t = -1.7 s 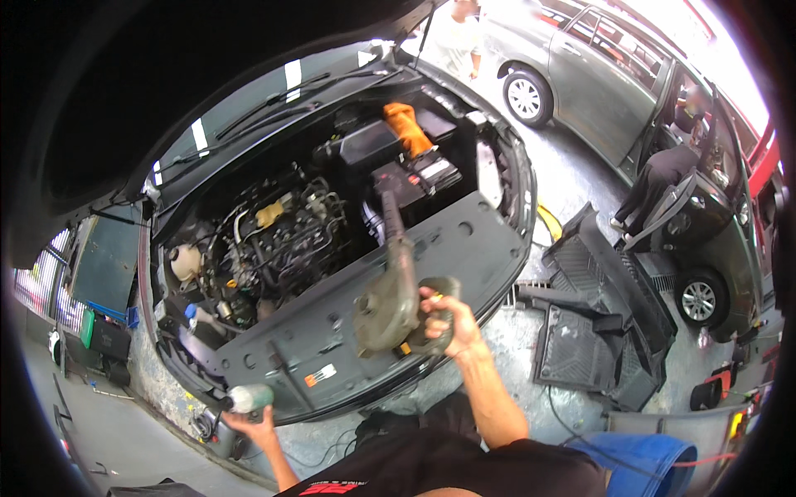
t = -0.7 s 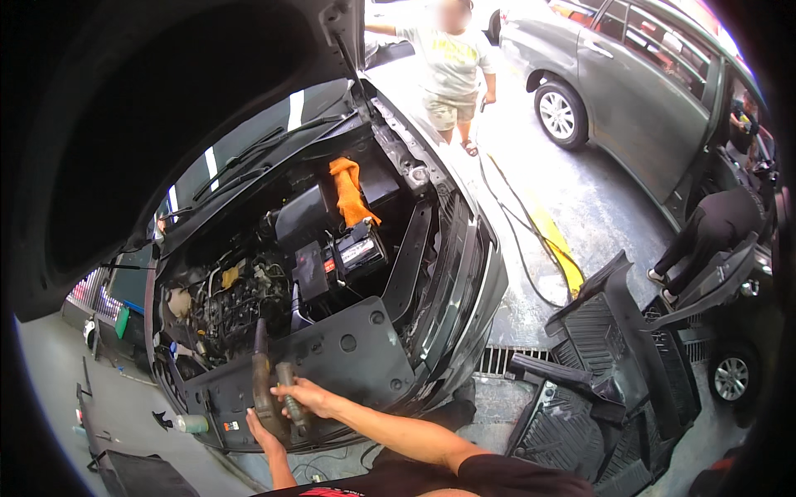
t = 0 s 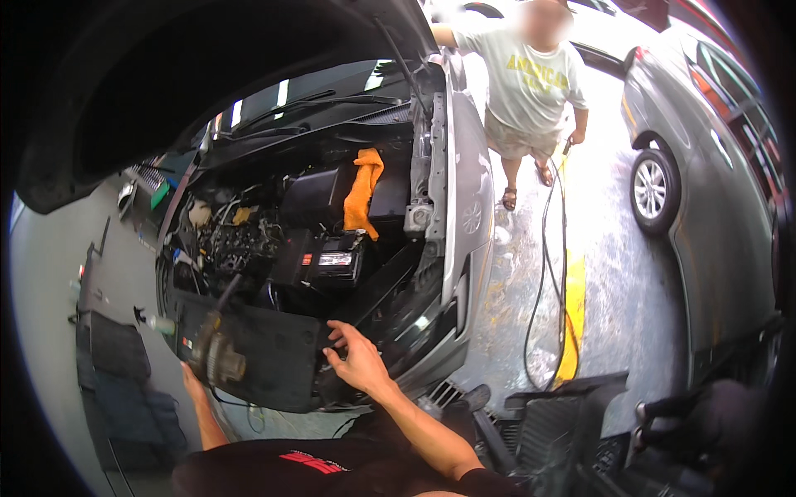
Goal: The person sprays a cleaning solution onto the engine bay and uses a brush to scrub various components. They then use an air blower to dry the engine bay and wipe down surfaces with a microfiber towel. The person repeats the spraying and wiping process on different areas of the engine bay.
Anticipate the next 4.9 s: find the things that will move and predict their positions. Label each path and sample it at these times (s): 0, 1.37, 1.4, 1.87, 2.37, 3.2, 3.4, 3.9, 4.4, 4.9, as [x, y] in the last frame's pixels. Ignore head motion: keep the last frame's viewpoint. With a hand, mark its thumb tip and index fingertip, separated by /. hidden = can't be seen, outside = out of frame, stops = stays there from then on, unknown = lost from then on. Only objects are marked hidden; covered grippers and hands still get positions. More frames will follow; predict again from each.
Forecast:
left hand: [182, 361]/[188, 358] [152, 399]/[140, 383] [150, 408]/[137, 391] [190, 462]/[184, 456] [163, 465]/[155, 449] unknown
right hand: [329, 352]/[332, 323] [399, 328]/[395, 297] [400, 326]/[396, 295] [410, 304]/[411, 284] [325, 353]/[328, 332] [135, 377]/[107, 325] [140, 362]/[115, 304] [176, 361]/[206, 363] [262, 467]/[261, 460] [196, 417]/[198, 410]

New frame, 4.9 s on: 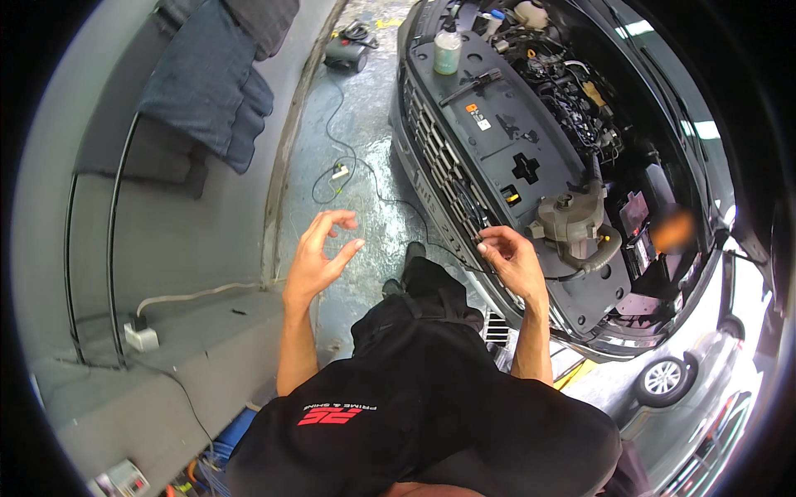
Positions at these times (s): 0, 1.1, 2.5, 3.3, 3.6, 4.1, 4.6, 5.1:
spray bottle with black trigger: [446, 50] [451, 53] [446, 42] [428, 24] [432, 19] [431, 20] [431, 18] [425, 14]
black detailing brush: [470, 87] [480, 90] [489, 94] [511, 42] [500, 41] [504, 29] [501, 28] [507, 15]
left hand: [361, 243]/[352, 215] [461, 60]/[463, 32] [481, 27]/[466, 30] [464, 16]/[456, 18] [469, 14]/[457, 17] [466, 16]/[457, 18] [468, 10]/[457, 13] [458, 6]/[453, 9]
right hand: [482, 247]/[483, 235] [467, 109]/[463, 99] [478, 103]/[486, 101] [518, 42]/[512, 41] [505, 41]/[500, 40] [511, 30]/[505, 32] [508, 25]/[503, 29] [508, 13]/[504, 16]

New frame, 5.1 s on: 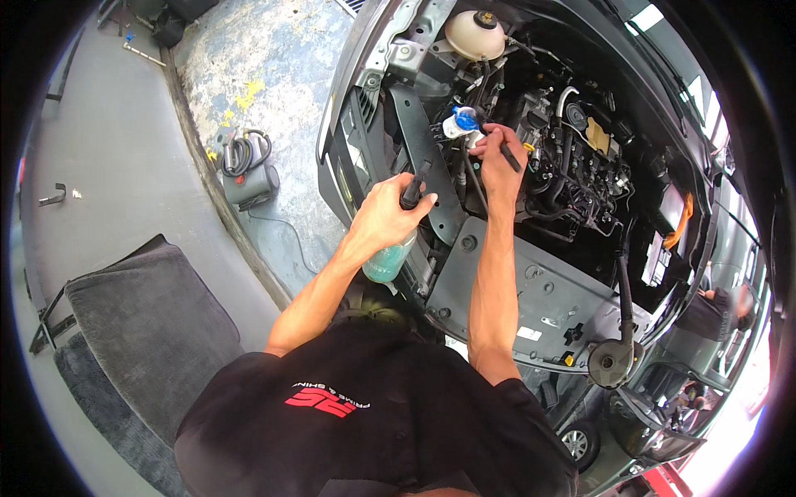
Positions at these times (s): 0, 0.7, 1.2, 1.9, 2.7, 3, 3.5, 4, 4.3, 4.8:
spray bottle with black trigger: [391, 246] [368, 233] [393, 210] [412, 149] [434, 115] [426, 127] [420, 142] [415, 150] [421, 147] [430, 147]
black detailing brush: [500, 144] [485, 158] [494, 190] [529, 158] [449, 77] [429, 73] hidden hidden hidden [471, 74]
left hand: [430, 198]/[416, 191] [424, 197]/[404, 200] [438, 175]/[417, 180] [437, 133]/[415, 146] [437, 159]/[426, 144] [424, 168]/[418, 149] [416, 176]/[410, 159] [414, 178]/[405, 165] [418, 177]/[408, 161] [426, 185]/[419, 161]
right hand: [495, 129]/[484, 129] [471, 144]/[459, 146] [494, 177]/[481, 177] [552, 159]/[525, 153] [444, 74]/[441, 76] [426, 76]/[430, 79] [425, 110]/[428, 109] [418, 113]/[415, 111] [423, 103]/[426, 105] [467, 74]/[461, 83]

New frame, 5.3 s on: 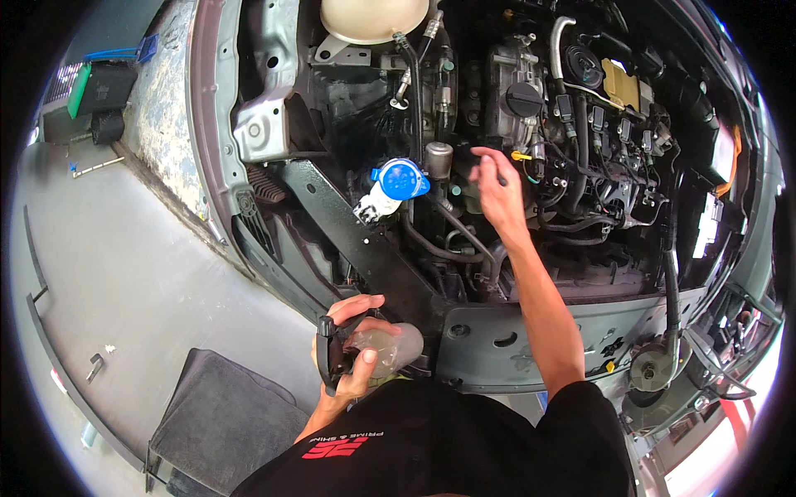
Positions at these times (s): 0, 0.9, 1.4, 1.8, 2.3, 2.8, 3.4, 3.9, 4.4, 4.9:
spray bottle with black trigger: [379, 348] [376, 355] [400, 384] [417, 413] [507, 423] [527, 395] [512, 400] stops
black detailing brush: [488, 168] [466, 163] [520, 230] [567, 344] [560, 377] [575, 332] hidden hidden hidden hidden
grey steam cleaner gun with hose: [225, 216] [225, 216] [225, 216] [225, 216] [225, 216] [225, 216] [225, 216] [225, 222] [232, 211] [177, 164]
left hand: [380, 347]/[365, 299] [377, 358]/[369, 308] [414, 376]/[404, 343] [439, 409]/[426, 377] [527, 434]/[533, 417] [543, 405]/[540, 398] [308, 363]/[297, 345] [221, 244]/[219, 250] [226, 223]/[224, 228] [179, 192]/[175, 196]
right hand: [486, 158]/[473, 155] [459, 159]/[454, 157] [520, 212]/[508, 207] [585, 355]/[574, 339] [579, 380]/[583, 360] [595, 349]/[605, 332] outside [290, 351]/[287, 330] [265, 313]/[270, 297] [171, 240]/[164, 217]

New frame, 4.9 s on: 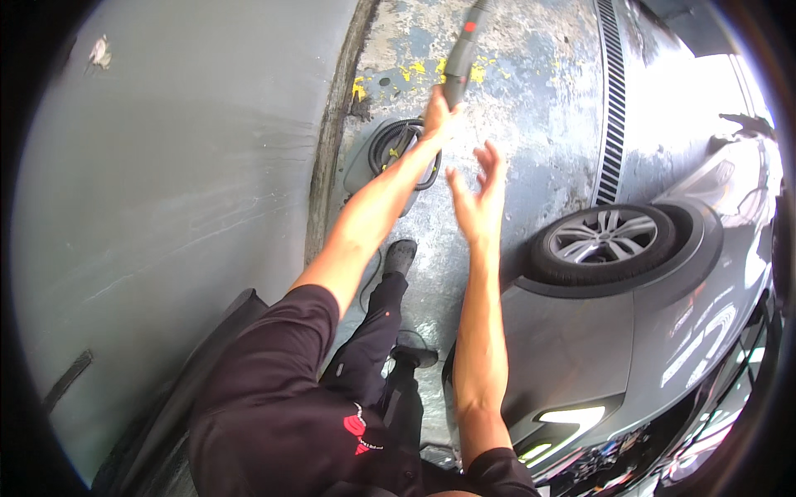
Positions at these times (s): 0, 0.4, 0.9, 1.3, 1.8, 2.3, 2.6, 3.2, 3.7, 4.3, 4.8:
grey steam cleaner gun with hose: [460, 60] [362, 39] [533, 276] [562, 301] [629, 325] [572, 297] [536, 273] [526, 327] outside outside [623, 457]
left hand: [461, 105]/[446, 92] [388, 63]/[368, 52] [489, 341]/[497, 302] [436, 276]/[432, 285] [470, 135]/[471, 144] [334, 186]/[348, 185] [401, 114]/[407, 115] [323, 244]/[327, 245] [401, 398]/[410, 370] [465, 447]/[465, 431] [490, 443]/[489, 427]
right hand: [453, 174]/[490, 148] [452, 187]/[496, 160] [515, 272]/[509, 277] [559, 310]/[546, 326] [635, 371]/[621, 351] [583, 332]/[567, 311] [518, 300]/[517, 279] [536, 391]/[531, 378] outside outside [615, 491]/[612, 488]

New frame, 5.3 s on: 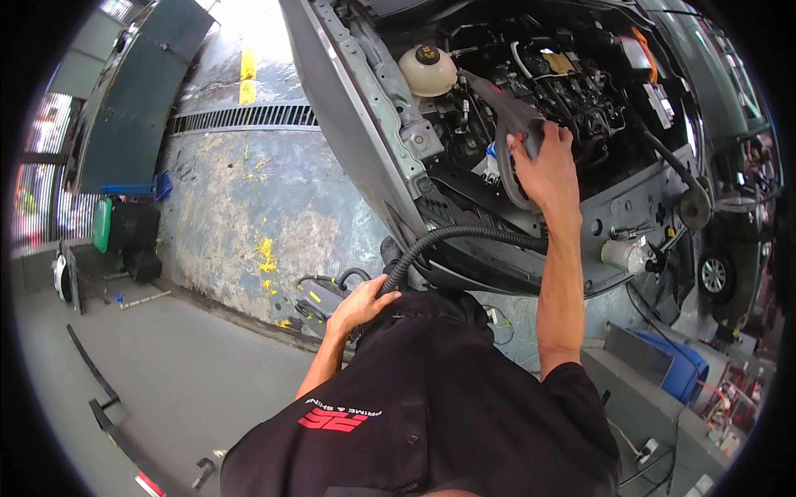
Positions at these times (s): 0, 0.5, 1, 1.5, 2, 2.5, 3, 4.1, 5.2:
grey steam cleaner gun with hose: [516, 124] [529, 170] [509, 207] [512, 206] [524, 207] [527, 233] [487, 243] [492, 264] [522, 296]
grey microfiber towel: [331, 421] [331, 421] [331, 421] [331, 421] [331, 421] [331, 421] [331, 421] [440, 470] [483, 488]
left hand: [398, 293]/[389, 287] [391, 277]/[386, 268] [407, 299]/[402, 295] [420, 316]/[416, 303] [364, 336]/[356, 328] [453, 317]/[445, 287] [452, 302]/[454, 272] [440, 324]/[459, 281] [458, 355]/[476, 305]
right hand: [515, 139]/[546, 131] [517, 189]/[546, 175] [491, 230]/[517, 198] [502, 232]/[532, 201] [510, 228]/[534, 201] [516, 253]/[544, 232] [447, 293]/[498, 262] outside outside

